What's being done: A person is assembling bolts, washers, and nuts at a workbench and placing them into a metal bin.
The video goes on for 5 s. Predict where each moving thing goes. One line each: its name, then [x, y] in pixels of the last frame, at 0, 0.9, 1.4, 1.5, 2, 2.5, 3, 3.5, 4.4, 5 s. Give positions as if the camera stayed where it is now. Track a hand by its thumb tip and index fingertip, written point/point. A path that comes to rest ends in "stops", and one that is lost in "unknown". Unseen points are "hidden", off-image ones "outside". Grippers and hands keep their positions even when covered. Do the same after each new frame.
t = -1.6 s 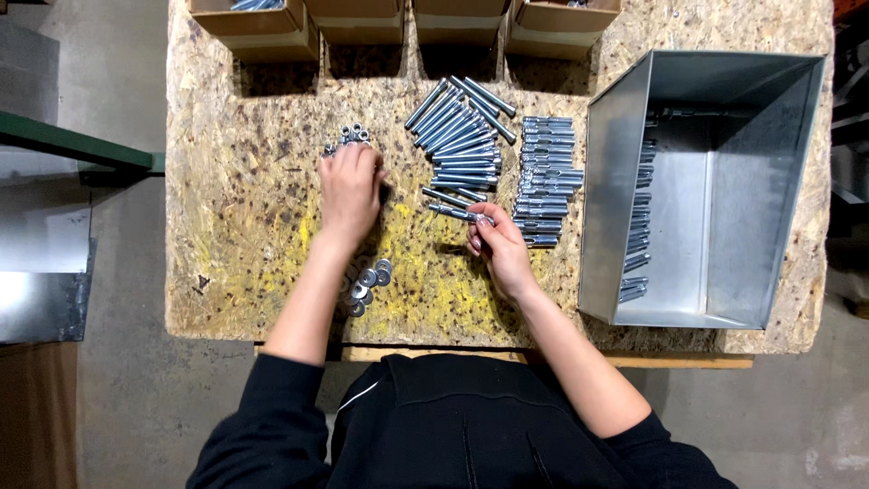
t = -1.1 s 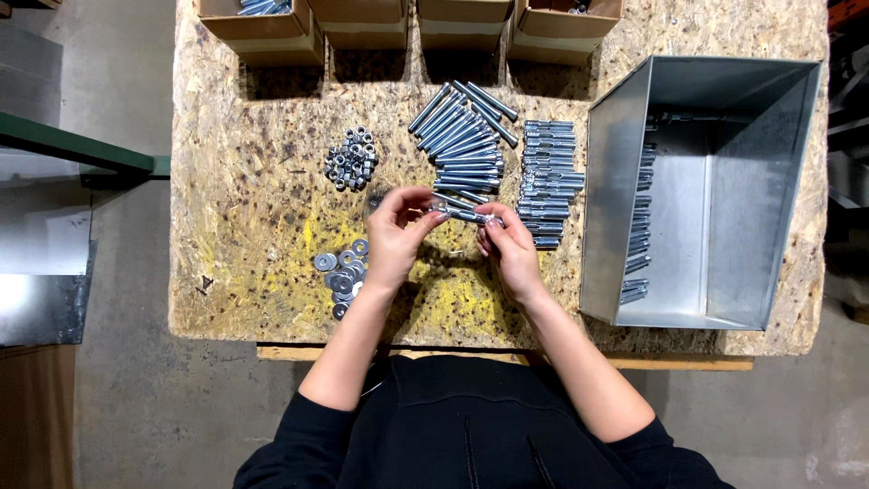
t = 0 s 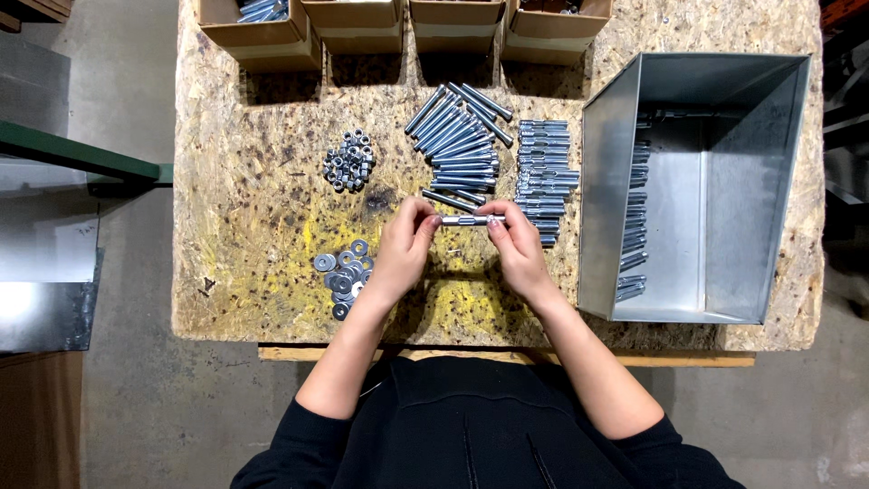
steel bolt with sleeve: [470, 220] [470, 220] [480, 232] [482, 239] [501, 258] [573, 257] [662, 239] [682, 138] hidden hidden
steel anchor sleeve: [538, 247] [538, 247] [538, 247] [538, 247] [538, 247] [538, 247] [538, 247] [538, 247] [538, 247] [533, 281]
steel hex nut: [437, 220] [439, 218] [450, 231] [452, 237] [472, 257] [548, 256] [639, 240] hidden hidden hidden
left hand: [437, 216]/[435, 221] [433, 217]/[438, 221] [450, 237]/[456, 224] [449, 234]/[450, 217] [473, 257]/[471, 257] [535, 258]/[538, 245] [642, 241]/[630, 250] [629, 190]/[623, 189] [577, 200]/[577, 215] [532, 291]/[525, 277]
right hand: [491, 214]/[475, 206] [492, 220]/[480, 211] [502, 235]/[490, 225] [505, 242]/[492, 232] [525, 262]/[512, 251] [605, 262]/[589, 249] [682, 241]/[676, 228] [681, 145]/[678, 150] [694, 134]/[686, 139] [679, 165]/[691, 143]

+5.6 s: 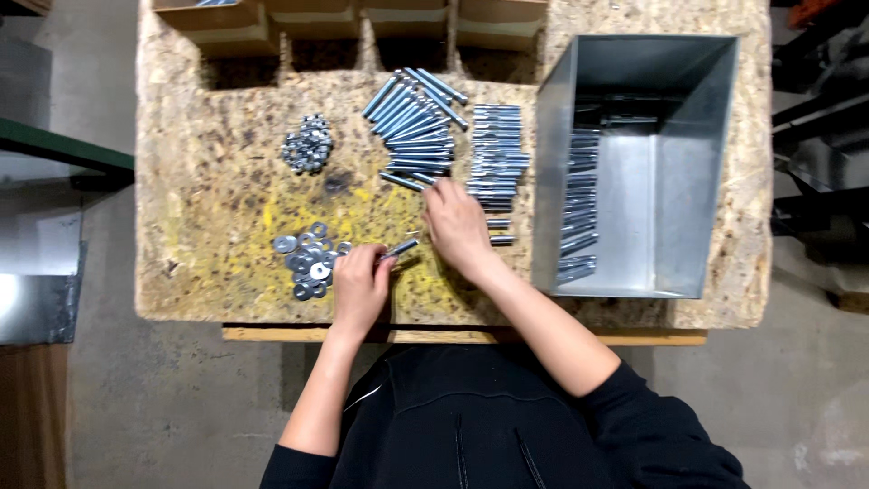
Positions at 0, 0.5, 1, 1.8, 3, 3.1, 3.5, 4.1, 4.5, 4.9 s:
steel anchor sleeve: [399, 250] [339, 237] [343, 226] [401, 212] [398, 209] [399, 210] [410, 204] [405, 212] stops
steel bolt: [406, 183] [396, 200] [392, 224] [404, 213] [400, 210] [402, 211] [413, 206] [408, 212] [408, 217] [408, 220]
steel hex nut: hidden hidden hidden hidden hidden hidden [350, 157] [381, 209] stops
left hand: [395, 260]/[385, 253] [336, 245]/[330, 238] [338, 231]/[338, 225] [349, 259]/[336, 240] [332, 163]/[330, 154] [331, 150]/[323, 136] [361, 162]/[352, 160] [383, 206]/[380, 214] [387, 220]/[383, 207] [378, 216]/[378, 189]
right hand: [425, 216]/[427, 198] [410, 206]/[420, 201] [418, 233]/[403, 223] [418, 220]/[409, 217] [416, 220]/[407, 217] [416, 219]/[407, 217] [427, 215]/[417, 212] [421, 215]/[414, 209] [427, 220]/[418, 218] [428, 222]/[416, 223]

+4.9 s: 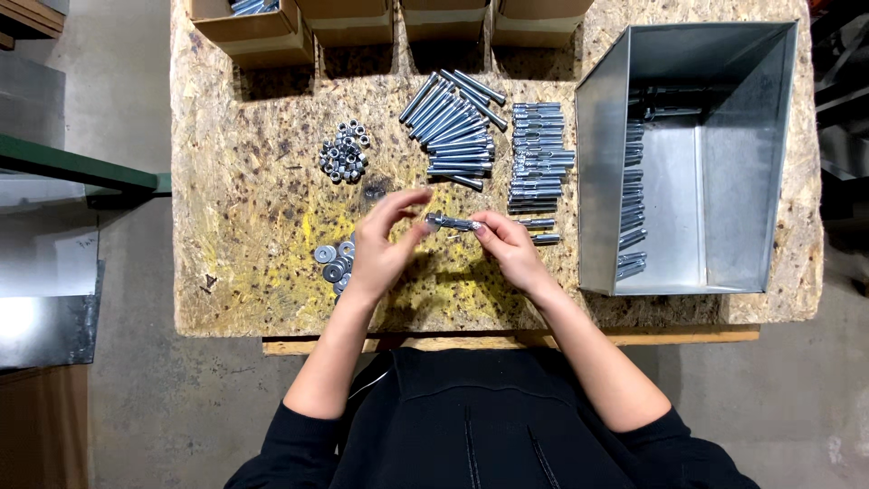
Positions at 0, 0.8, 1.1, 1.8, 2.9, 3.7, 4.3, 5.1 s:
steel anchor sleeve: [456, 223] [456, 233] [470, 240] [491, 269] [603, 253] [688, 132] hidden hidden
steel bolt: [458, 224] [459, 233] [473, 242] [494, 269] [606, 255] [691, 133] hidden hidden
steel hex nut: [432, 219] [432, 228] [447, 237] [470, 263] [574, 245] hidden hidden hidden
flat steel washer: [439, 220] [437, 229] [450, 236] [472, 263] [569, 246] [655, 137] [644, 138] [642, 128]
left hand: [433, 221]/[431, 194] [429, 228]/[430, 228] [447, 238]/[445, 238] [470, 263]/[468, 265] [580, 246]/[572, 245] [628, 187]/[628, 180] [580, 184]/[588, 187] [570, 188]/[577, 192]
right hand: [477, 226]/[464, 227] [475, 232]/[464, 234] [485, 247]/[476, 245] [507, 272]/[499, 269] [619, 255]/[599, 267] [682, 136]/[676, 137] [671, 129]/[670, 131] [670, 118]/[666, 120]

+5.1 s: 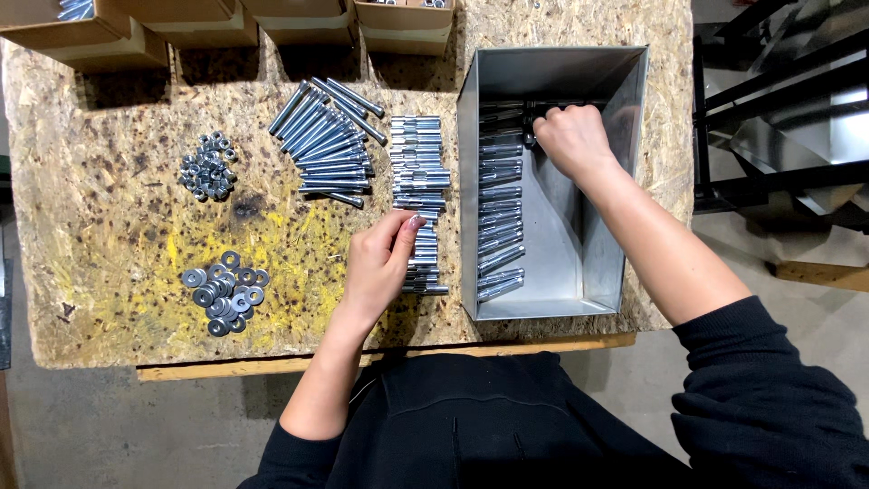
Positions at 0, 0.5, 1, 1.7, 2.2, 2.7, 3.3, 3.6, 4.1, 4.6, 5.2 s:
steel anchor sleeve: [426, 291] [426, 291] [426, 291] [426, 291] [420, 290] [352, 289] [261, 235] [252, 241] [257, 203] [295, 168] [276, 273]
bunch of steel bolts: [327, 140] [327, 140] [327, 140] [327, 140] [327, 140] [327, 140] [322, 137] [329, 143] [330, 162] [329, 207] [323, 205]
left hand: [416, 221]/[427, 223] [405, 225]/[419, 228] [394, 237]/[408, 239] [352, 265]/[348, 263] [351, 290]/[353, 285] [349, 302]/[349, 273] [248, 242]/[251, 231] [233, 249]/[235, 239] [233, 192]/[251, 192] [271, 153]/[288, 153] [249, 268]/[266, 267]
right hand: [551, 131]/[549, 132] [553, 128]/[554, 133] [559, 125]/[557, 128] [543, 206]/[540, 206] [424, 303]/[417, 293] [357, 286]/[360, 279] [284, 144]/[286, 78] [277, 155]/[283, 105] [281, 170]/[286, 127] [283, 215]/[299, 180] [328, 248]/[332, 233]

